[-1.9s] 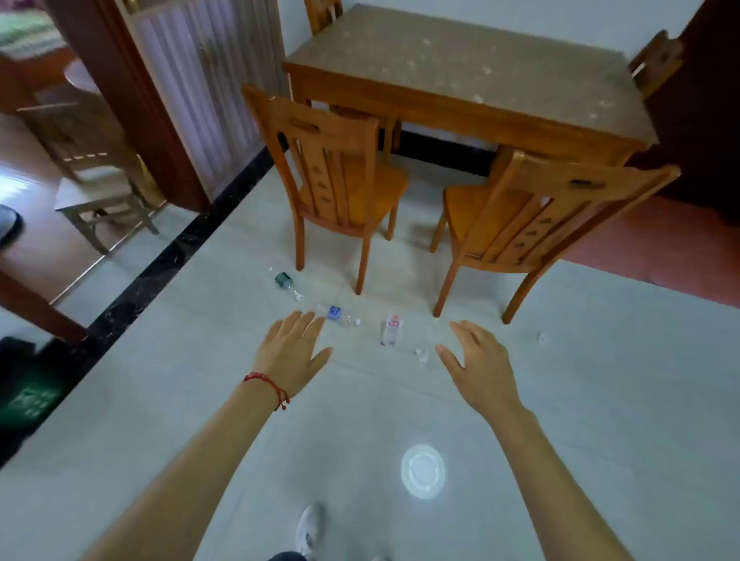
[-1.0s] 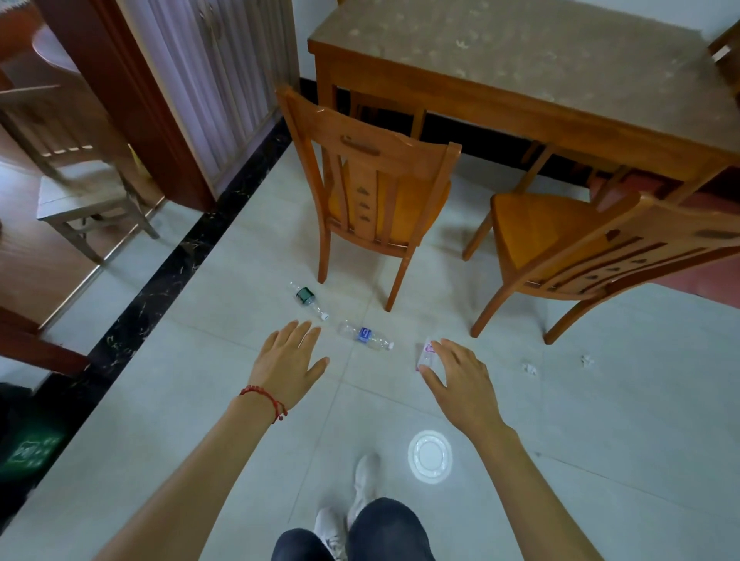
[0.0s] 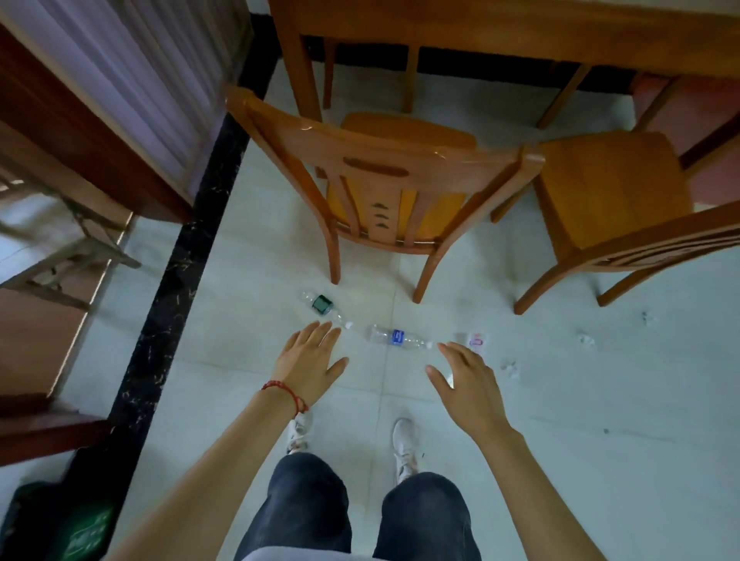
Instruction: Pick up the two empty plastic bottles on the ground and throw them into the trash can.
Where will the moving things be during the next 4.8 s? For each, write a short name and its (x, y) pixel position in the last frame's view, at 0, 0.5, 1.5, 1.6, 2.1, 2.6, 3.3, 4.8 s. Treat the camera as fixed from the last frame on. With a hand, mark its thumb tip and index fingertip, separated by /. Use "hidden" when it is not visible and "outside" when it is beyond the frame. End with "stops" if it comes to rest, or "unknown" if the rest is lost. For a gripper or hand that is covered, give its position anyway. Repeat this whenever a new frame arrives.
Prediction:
clear plastic bottle with green label: (326, 308) (326, 308) (326, 308) (326, 308) (328, 310) (325, 312) (348, 328) (333, 336)
left hand: (347, 353)/(338, 320) (320, 324)/(321, 300) (341, 327)/(340, 312) (341, 323)/(340, 309) (336, 314)/(335, 302) (328, 322)/(326, 304) (354, 323)/(349, 327) (339, 324)/(333, 331)
right hand: (427, 365)/(439, 340) (389, 358)/(405, 346) (401, 350)/(409, 340) (400, 347)/(408, 338) (393, 339)/(399, 329) (390, 343)/(396, 333) (396, 343)/(403, 329) (383, 334)/(384, 336)

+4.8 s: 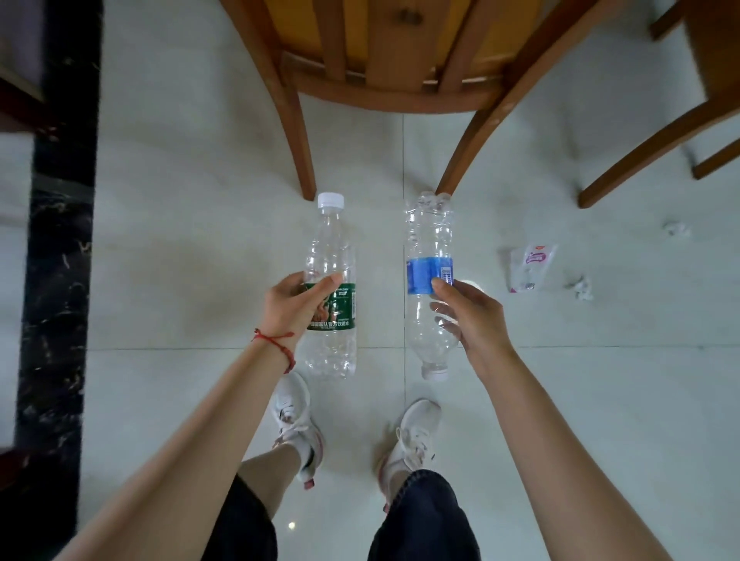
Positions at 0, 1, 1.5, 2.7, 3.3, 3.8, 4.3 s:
clear plastic bottle with green label: (331, 295) hidden hidden hidden hidden hidden outside
clear plastic bottle with blue label: (429, 283) outside hidden hidden outside outside outside

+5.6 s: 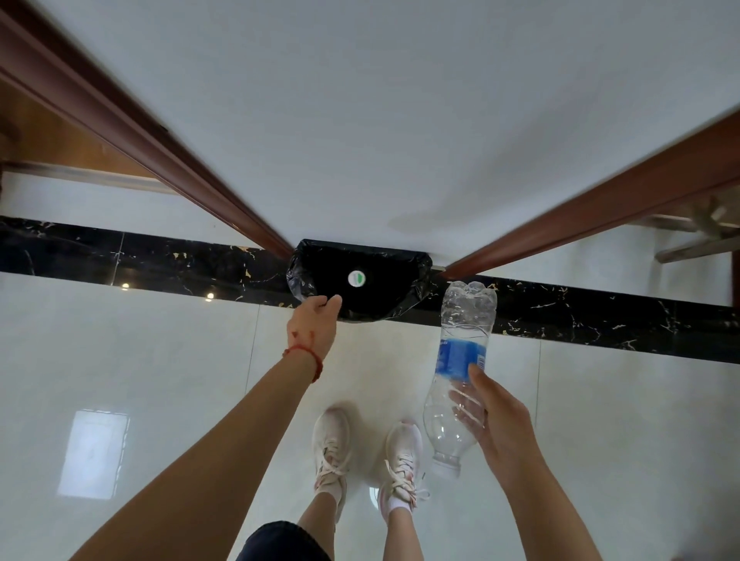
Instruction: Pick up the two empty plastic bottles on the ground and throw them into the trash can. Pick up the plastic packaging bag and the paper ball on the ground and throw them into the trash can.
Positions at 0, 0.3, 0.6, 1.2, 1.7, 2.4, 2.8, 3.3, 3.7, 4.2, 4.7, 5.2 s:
clear plastic bottle with blue label: (459, 370) (421, 360) (387, 334) (371, 300) (371, 300) (371, 300) (371, 300) (371, 300) (371, 300) (371, 300) hidden hidden
left hand: (337, 296)/(338, 305) (330, 336)/(319, 308) (319, 351)/(308, 319) (308, 349)/(297, 317) (320, 366)/(304, 325) (419, 502)/(372, 369) outside/(507, 384) outside/(658, 467) outside unknown
right hand: (468, 368)/(460, 369) (423, 351)/(418, 366) (388, 318)/(382, 339) (411, 319)/(409, 329) (402, 355)/(421, 319) (615, 520)/(651, 406) outside outside outside unknown

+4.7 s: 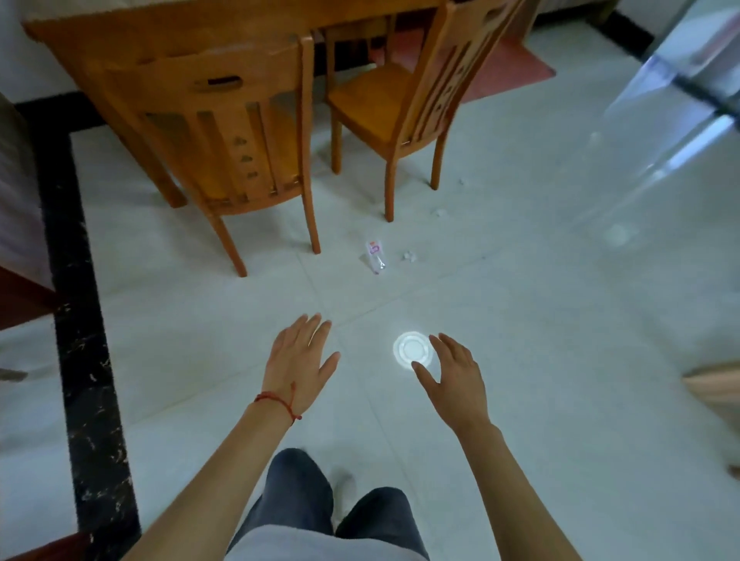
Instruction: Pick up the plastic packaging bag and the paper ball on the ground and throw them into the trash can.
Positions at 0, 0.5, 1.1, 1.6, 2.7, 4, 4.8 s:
left hand: (336, 348)/(325, 315) (370, 257)/(362, 234) (391, 183)/(381, 166) (415, 152)/(398, 143) (391, 221)/(378, 219) (382, 250)/(367, 251) (384, 255)/(379, 256)
right hand: (416, 361)/(431, 335) (439, 277)/(456, 260) (457, 187)/(471, 175) (476, 140)/(479, 131) (431, 214)/(432, 206) (407, 250)/(408, 242) (403, 257)/(400, 254)

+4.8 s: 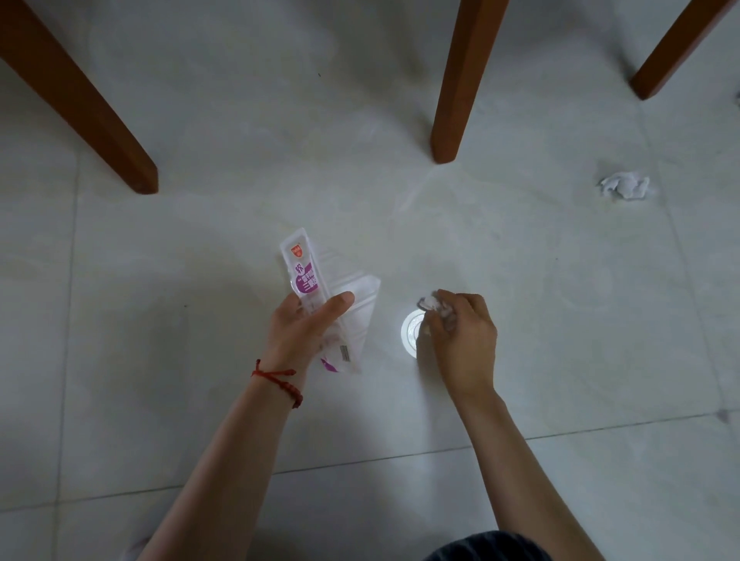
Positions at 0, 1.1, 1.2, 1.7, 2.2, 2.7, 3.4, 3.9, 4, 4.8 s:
clear packaging bag with pink print: (330, 301) (100, 328) hidden hidden hidden hidden hidden hidden hidden hidden

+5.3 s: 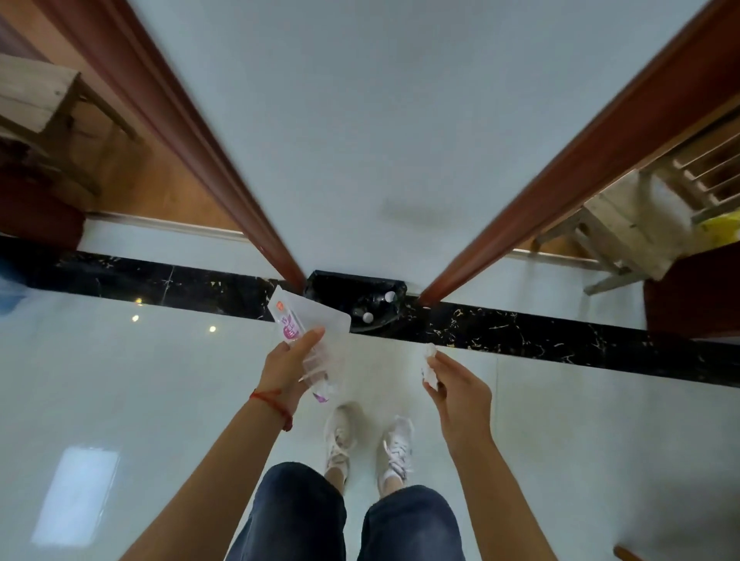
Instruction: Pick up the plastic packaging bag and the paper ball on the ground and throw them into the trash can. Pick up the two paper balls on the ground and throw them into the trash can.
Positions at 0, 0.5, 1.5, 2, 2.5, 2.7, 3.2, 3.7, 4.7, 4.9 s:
clear packaging bag with pink print: (309, 338) (320, 339) (339, 293) (339, 293) (339, 293) (339, 293) (339, 293) hidden hidden hidden
crumpled white paper ball: (429, 365) (441, 353) (417, 332) (354, 290) (354, 290) (354, 290) hidden hidden hidden hidden
left hand: (321, 331)/(317, 335) (342, 312)/(335, 331) (341, 331)/(328, 313) (320, 326)/(308, 308) (320, 324)/(309, 300) (332, 323)/(317, 294) (389, 329)/(369, 282) (465, 318)/(466, 266) outside outside
right hand: (426, 361)/(429, 352) (438, 353)/(441, 346) (415, 334)/(413, 331) (375, 291)/(374, 296) (393, 315)/(402, 300) (411, 325)/(424, 302) (487, 343)/(506, 306) (580, 390)/(616, 367) outside outside

